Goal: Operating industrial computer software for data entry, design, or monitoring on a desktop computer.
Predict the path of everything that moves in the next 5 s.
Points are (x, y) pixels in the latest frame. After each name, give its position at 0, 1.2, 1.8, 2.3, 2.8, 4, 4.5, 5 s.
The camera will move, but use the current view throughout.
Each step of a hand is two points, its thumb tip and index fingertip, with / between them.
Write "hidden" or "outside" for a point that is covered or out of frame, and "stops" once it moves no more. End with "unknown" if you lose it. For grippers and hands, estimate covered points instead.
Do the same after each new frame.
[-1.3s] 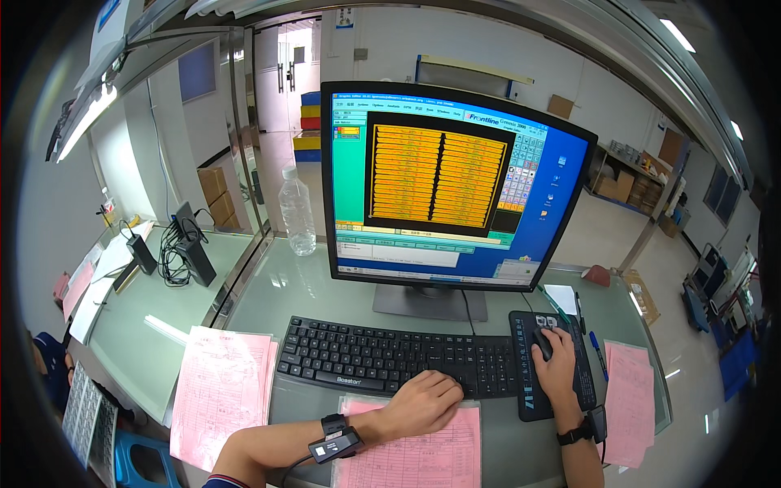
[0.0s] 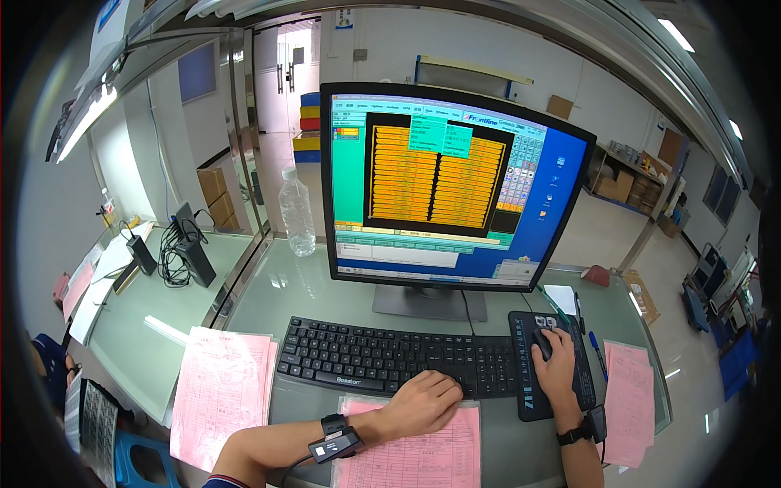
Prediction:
left hand: (455, 402)/(455, 397) (453, 402)/(455, 397) (455, 402)/(455, 397) (455, 402)/(456, 396) (454, 400)/(454, 395) (389, 375)/(388, 344) (324, 399)/(325, 362) (356, 401)/(353, 359)

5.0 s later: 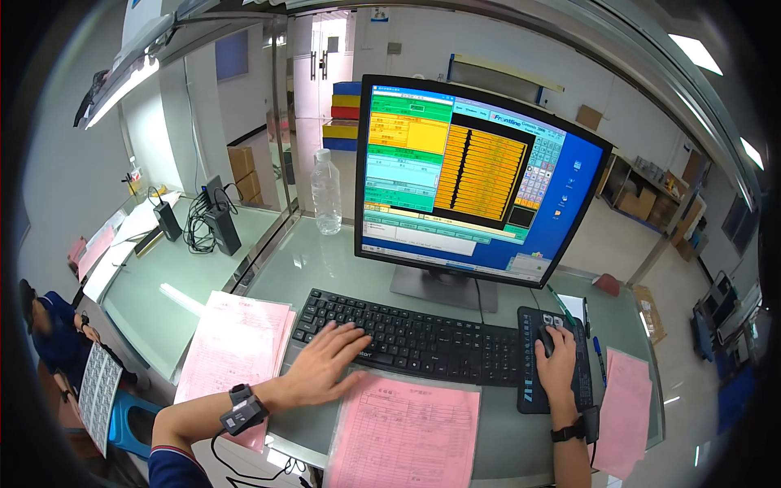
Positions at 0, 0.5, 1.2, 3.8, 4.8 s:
left hand: (363, 375)/(365, 334) (457, 383)/(461, 346) (459, 390)/(462, 363) (454, 391)/(459, 365) (454, 388)/(457, 374)

